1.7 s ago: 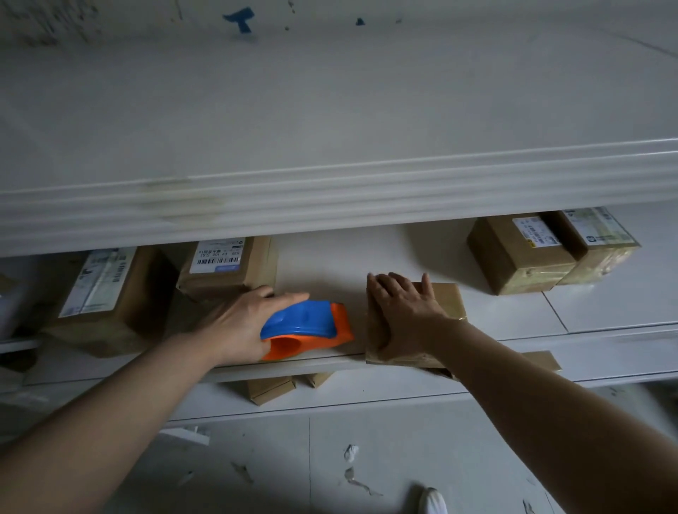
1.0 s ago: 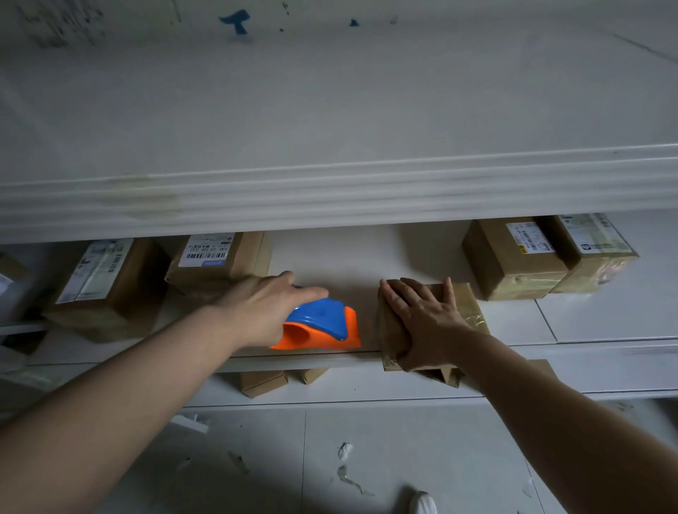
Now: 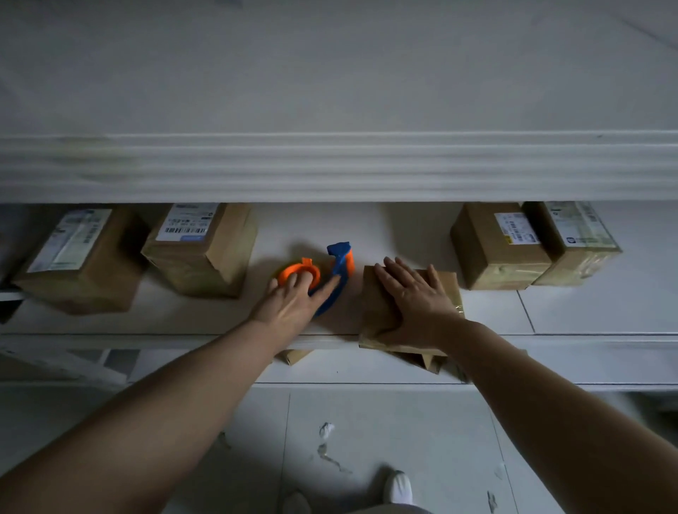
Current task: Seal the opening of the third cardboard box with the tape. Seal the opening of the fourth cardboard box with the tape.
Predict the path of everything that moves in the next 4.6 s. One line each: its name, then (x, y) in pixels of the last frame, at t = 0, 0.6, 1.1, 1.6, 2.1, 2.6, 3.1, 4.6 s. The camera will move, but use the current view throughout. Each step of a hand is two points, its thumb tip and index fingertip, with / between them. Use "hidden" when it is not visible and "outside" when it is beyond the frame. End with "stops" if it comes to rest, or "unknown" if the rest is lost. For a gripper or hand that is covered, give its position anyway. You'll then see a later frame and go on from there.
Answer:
small cardboard box with white label: (411, 308) (412, 309) (402, 293) (412, 290) (413, 302) (415, 298) (425, 288) (447, 242)
left hand: (300, 298)/(339, 269) (378, 292)/(374, 285) (358, 299)/(346, 273) (422, 263)/(410, 279) (436, 312)/(408, 301) (402, 282)/(386, 261) (408, 271)/(393, 244) (265, 298)/(276, 296)
right hand: (370, 333)/(375, 260) (440, 301)/(452, 288) (461, 287)/(462, 268) (445, 268)/(434, 256) (444, 295)/(437, 292) (429, 316)/(422, 258) (442, 293)/(436, 258) (305, 302)/(300, 286)

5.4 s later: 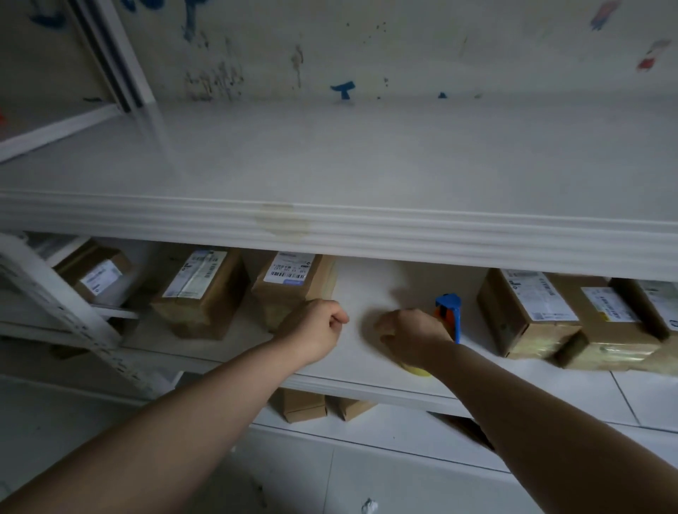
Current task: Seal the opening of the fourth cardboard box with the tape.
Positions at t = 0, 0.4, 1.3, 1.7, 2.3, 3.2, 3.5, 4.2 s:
blue and orange tape dispenser: (435, 331) (420, 332) stops
labeled cardboard box with small hole: (293, 286) (291, 295) (310, 316) (315, 325) (311, 323) (324, 322) (324, 323) (329, 302)
left hand: (339, 321)/(348, 321) (253, 297)/(247, 281) (259, 308)/(271, 290) (271, 302)/(263, 301) (277, 297)/(265, 299) (305, 290)/(312, 305) (300, 304)/(310, 314) (306, 280)/(293, 264)
right hand: (383, 333)/(372, 326) (329, 313)/(322, 283) (332, 292)/(357, 270) (332, 306)/(348, 286) (355, 311)/(349, 301) (327, 308)/(346, 294) (316, 309)/(352, 296) (357, 287)/(346, 292)

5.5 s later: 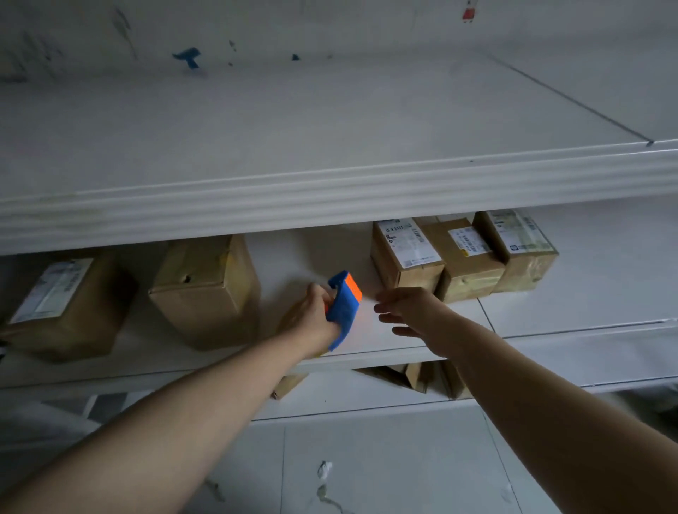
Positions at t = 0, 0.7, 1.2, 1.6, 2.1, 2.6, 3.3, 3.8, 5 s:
blue and orange tape dispenser: (339, 312) (167, 453) (131, 480) (125, 478) (114, 472) (134, 460) (97, 443) (25, 377) (63, 288)
left hand: (337, 317)/(327, 304) (160, 472)/(185, 424) outside/(153, 433) outside/(147, 425) (75, 504)/(138, 420) (93, 497)/(155, 411) (67, 502)/(102, 384) outside/(15, 336) (28, 315)/(66, 252)
right hand: (388, 306)/(374, 302) (283, 373)/(263, 393) (253, 388)/(231, 421) (222, 426)/(220, 434) (279, 378)/(272, 386) (231, 405)/(226, 422) (256, 370)/(252, 383) (259, 312)/(261, 321) (252, 253)/(251, 262)

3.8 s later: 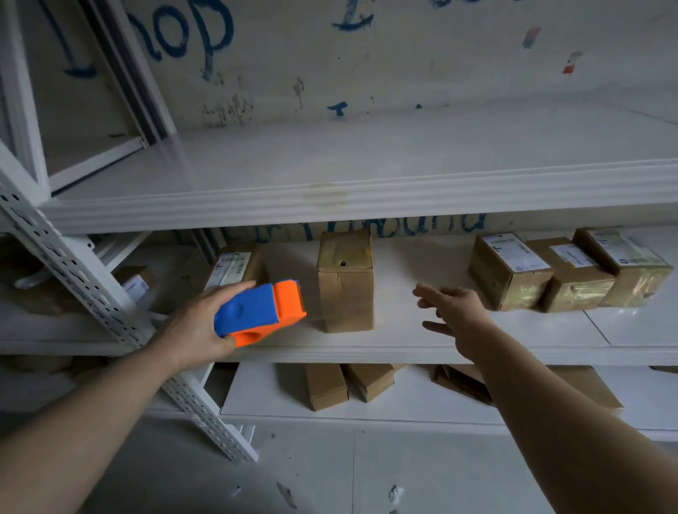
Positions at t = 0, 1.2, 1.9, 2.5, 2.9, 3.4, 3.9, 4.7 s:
blue and orange tape dispenser: (257, 313) (257, 263) (274, 277) (311, 274) (386, 285) (386, 286) (279, 285) (307, 303)
labeled cardboard box with small hole: (346, 280) (346, 280) (348, 282) (358, 287) (384, 303) (389, 309) (389, 302) (390, 300)
left hand: (242, 340)/(256, 283) (240, 279)/(259, 239) (252, 288)/(274, 248) (288, 288)/(307, 248) (362, 289)/(385, 248) (356, 289)/(378, 242) (250, 292)/(275, 248) (281, 302)/(296, 276)
right hand: (416, 284)/(413, 293) (394, 247)/(392, 254) (377, 269)/(379, 280) (391, 300)/(374, 290) (422, 315)/(426, 261) (413, 322)/(418, 265) (419, 323)/(418, 266) (363, 342)/(365, 281)

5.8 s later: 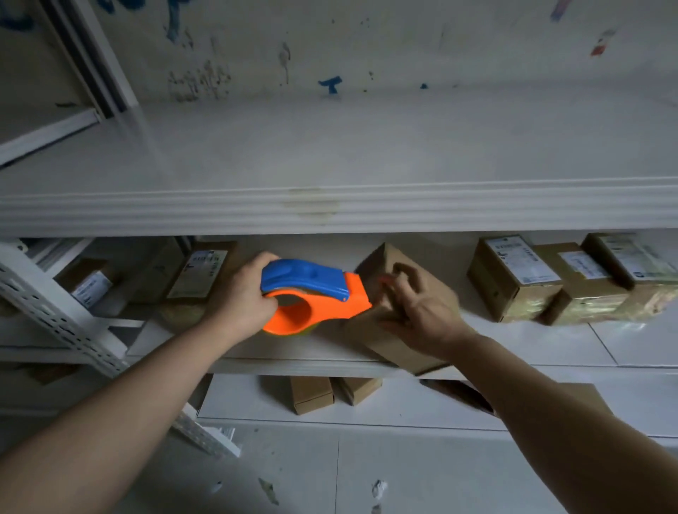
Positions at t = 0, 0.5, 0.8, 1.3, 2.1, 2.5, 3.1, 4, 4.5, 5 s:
blue and orange tape dispenser: (309, 295) (353, 285) (308, 291) (286, 302) (289, 309) (354, 291) (362, 305) (273, 296) (266, 310) (279, 311)
labeled cardboard box with small hole: (403, 308) (384, 317) (375, 313) (375, 311) (375, 311) (370, 331) (389, 339) (370, 329) (370, 328) (376, 324)
left hand: (268, 304)/(286, 268) (309, 285)/(328, 243) (267, 298)/(279, 249) (249, 307)/(260, 268) (251, 319)/(256, 283) (317, 294)/(323, 253) (327, 304)/(337, 264) (234, 297)/(257, 253) (226, 311)/(250, 272) (238, 311)/(258, 274)
right hand: (376, 319)/(379, 275) (382, 337)/(390, 263) (383, 330)/(386, 265) (381, 331)/(372, 272) (363, 326)/(368, 301) (411, 327)/(428, 324) (442, 350)/(452, 356) (407, 364)/(396, 287) (408, 368)/(396, 286) (355, 373)/(359, 296)

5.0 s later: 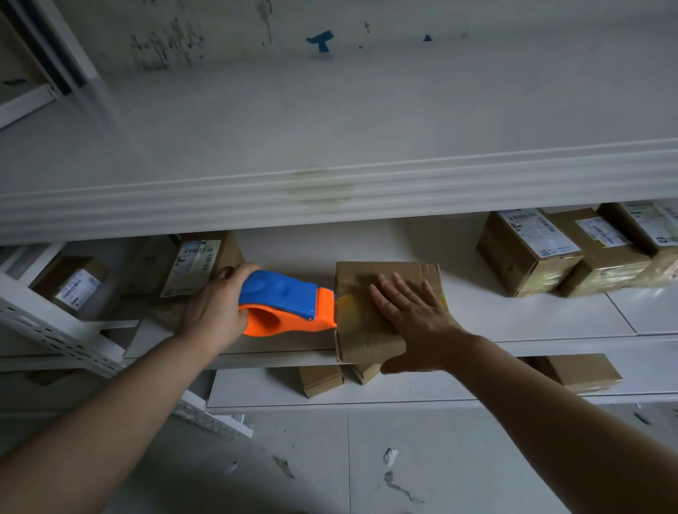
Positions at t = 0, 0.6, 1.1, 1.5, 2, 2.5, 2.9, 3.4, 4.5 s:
blue and orange tape dispenser: (284, 304) (285, 304) (271, 314) (295, 281) (403, 281) (346, 282) (374, 298) (363, 294) (316, 297)
labeled cardboard box with small hole: (390, 312) (399, 309) (405, 306) (404, 292) (482, 301) (479, 301) (479, 302) (475, 300) (320, 327)
left hand: (239, 308)/(257, 265) (243, 305)/(258, 252) (236, 312)/(249, 267) (248, 290)/(262, 237) (351, 282)/(372, 226) (307, 286)/(319, 226) (330, 300)/(352, 249) (315, 305)/(336, 254) (272, 302)/(289, 259)
right hand: (371, 365)/(370, 282) (338, 341)/(354, 266) (352, 337)/(339, 292) (386, 308)/(392, 257) (482, 335)/(499, 259) (494, 274)/(468, 242) (469, 283)/(465, 242) (451, 324)/(430, 273) (400, 288)/(393, 264)

